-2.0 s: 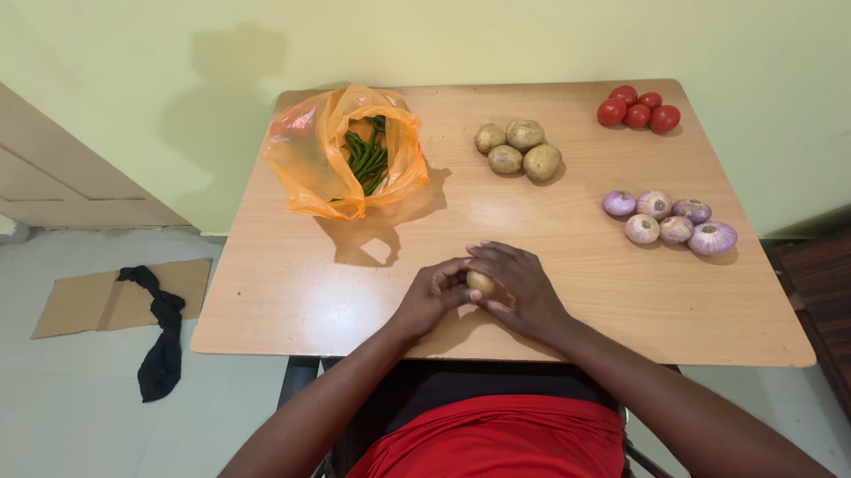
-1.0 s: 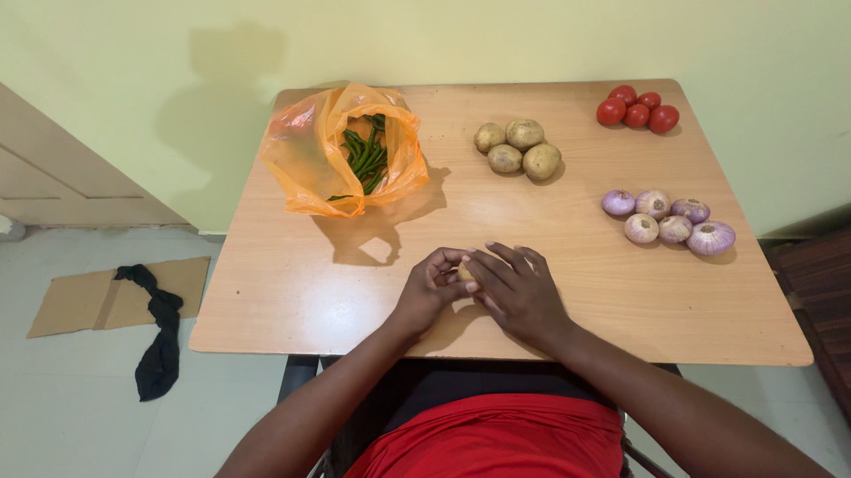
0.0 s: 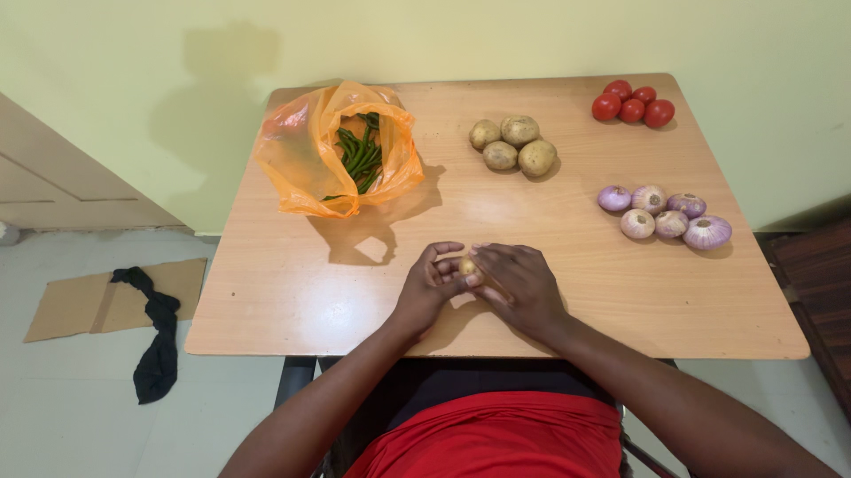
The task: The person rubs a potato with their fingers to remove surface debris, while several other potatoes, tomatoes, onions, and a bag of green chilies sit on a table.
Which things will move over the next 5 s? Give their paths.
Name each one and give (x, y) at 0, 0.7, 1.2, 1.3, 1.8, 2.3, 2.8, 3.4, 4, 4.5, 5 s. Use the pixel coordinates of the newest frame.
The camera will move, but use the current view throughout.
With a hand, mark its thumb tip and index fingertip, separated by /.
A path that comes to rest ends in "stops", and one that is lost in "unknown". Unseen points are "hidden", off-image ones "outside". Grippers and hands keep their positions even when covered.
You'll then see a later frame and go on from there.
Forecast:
left hand: (472, 280)/(463, 246) (476, 293)/(462, 245) (475, 282)/(461, 243) (478, 293)/(465, 246) (479, 299)/(471, 247) (476, 282)/(481, 259) (475, 289)/(481, 263) (477, 286)/(478, 262) (473, 277)/(473, 257) (472, 285)/(469, 257) (478, 291)/(469, 252)
right hand: (473, 291)/(473, 254) (476, 296)/(471, 249) (474, 294)/(470, 254) (473, 294)/(470, 251) (474, 302)/(468, 261) (479, 295)/(480, 255) (483, 302)/(470, 255) (475, 293)/(470, 254) (483, 289)/(473, 243) (472, 295)/(478, 236) (478, 292)/(475, 243)

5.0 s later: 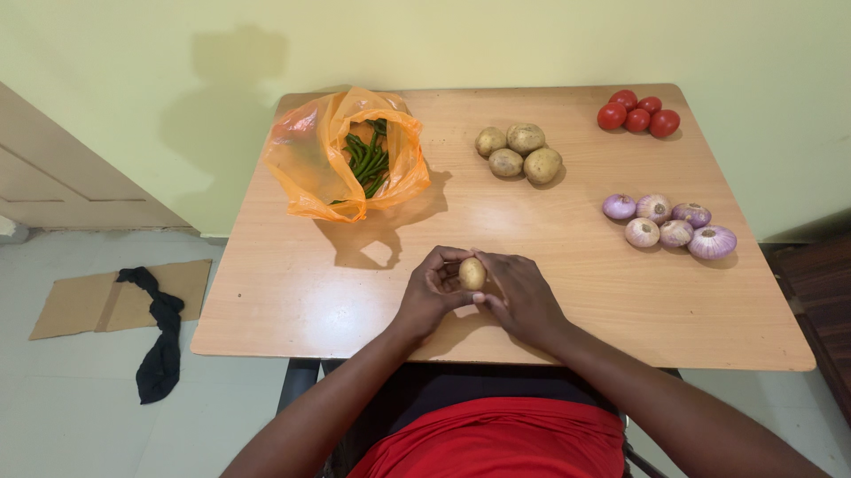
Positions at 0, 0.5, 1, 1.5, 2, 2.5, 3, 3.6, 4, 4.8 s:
small round potato: (472, 274) (470, 276) (474, 279) (476, 281) (471, 279) (482, 278) (598, 195) (581, 118) (563, 130) (547, 138)
left hand: (481, 297)/(473, 258) (477, 294)/(473, 254) (480, 300)/(467, 248) (480, 302)/(468, 255) (479, 296)/(463, 249) (480, 294)/(467, 248) (478, 289)/(467, 252) (479, 297)/(478, 278) (467, 274)/(467, 259) (363, 198)/(361, 196)
right hand: (481, 298)/(479, 249) (477, 299)/(467, 266) (480, 301)/(471, 262) (480, 301)/(473, 260) (478, 298)/(467, 267) (479, 297)/(471, 264) (554, 226)/(562, 189) (557, 143)/(572, 112) (555, 138)/(567, 127) (538, 103)/(550, 92)

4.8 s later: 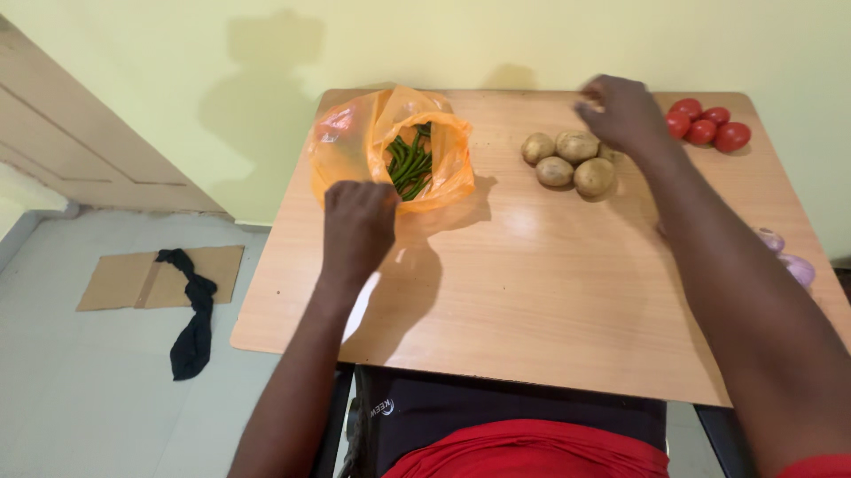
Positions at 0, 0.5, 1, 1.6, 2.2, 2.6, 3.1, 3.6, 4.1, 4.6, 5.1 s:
oval yellowish potato: hidden (418, 94) (422, 122) (431, 171) (495, 277) (497, 281) (503, 294) stops
orange plastic bag of green chilies: (391, 150) (421, 135) (465, 159) (403, 145) (392, 168) stops
left hand: (394, 202)/(392, 200) (348, 120)/(318, 82) (402, 163)/(375, 120) (347, 137)/(317, 97) (489, 284)/(498, 267) (490, 286)/(501, 273) (500, 295)/(515, 284) (506, 312)/(513, 282) (510, 315)/(510, 278) (510, 316)/(500, 279) (508, 308)/(504, 283)
right hand: (578, 109)/(591, 98) (438, 130)/(426, 112) (449, 123)/(444, 102) (441, 191)/(435, 147) (500, 304)/(506, 254) (504, 310)/(505, 265) (500, 320)/(509, 266) (503, 323)/(509, 261) (507, 322)/(506, 265) (503, 322)/(501, 267) (504, 320)/(503, 272)

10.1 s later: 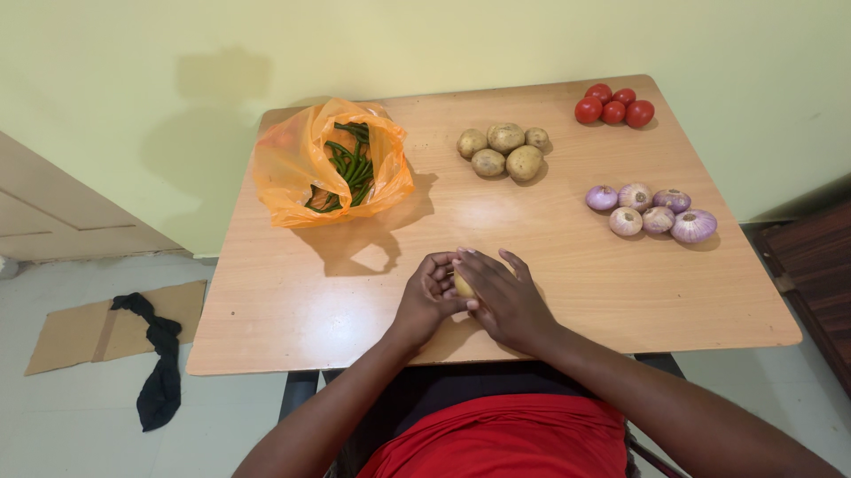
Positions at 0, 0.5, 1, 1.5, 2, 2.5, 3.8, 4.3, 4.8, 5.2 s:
oval yellowish potato: (463, 284) (461, 274) (469, 277) (470, 281) (468, 282) (461, 266) (461, 279) (466, 287) (457, 271) (468, 284)
left hand: (473, 303)/(462, 258) (465, 288)/(453, 260) (460, 279)/(464, 259) (472, 300)/(468, 262) (464, 285)/(471, 262) (461, 280)/(465, 257) (457, 281)/(467, 267) (473, 309)/(463, 273) (458, 280)/(459, 257) (478, 309)/(463, 252)

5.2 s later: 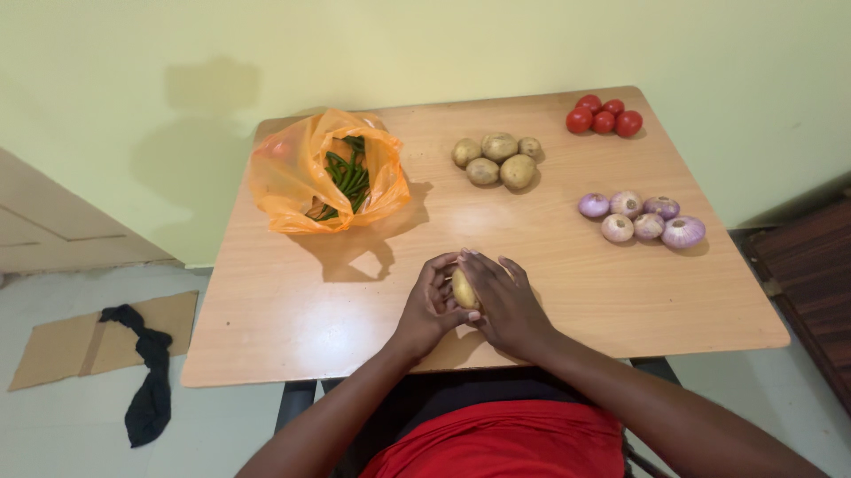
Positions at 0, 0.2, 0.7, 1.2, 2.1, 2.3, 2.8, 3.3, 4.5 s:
oval yellowish potato: (464, 288) (462, 285) (460, 286) (459, 280) (450, 274) (460, 284) (450, 272) stops
left hand: (474, 313)/(459, 257) (460, 289)/(466, 268) (470, 308)/(452, 254) (465, 294)/(466, 262) (450, 283)/(452, 262) (466, 303)/(456, 261) (456, 285)/(454, 261) (447, 276)/(447, 262) (448, 278)/(442, 262)

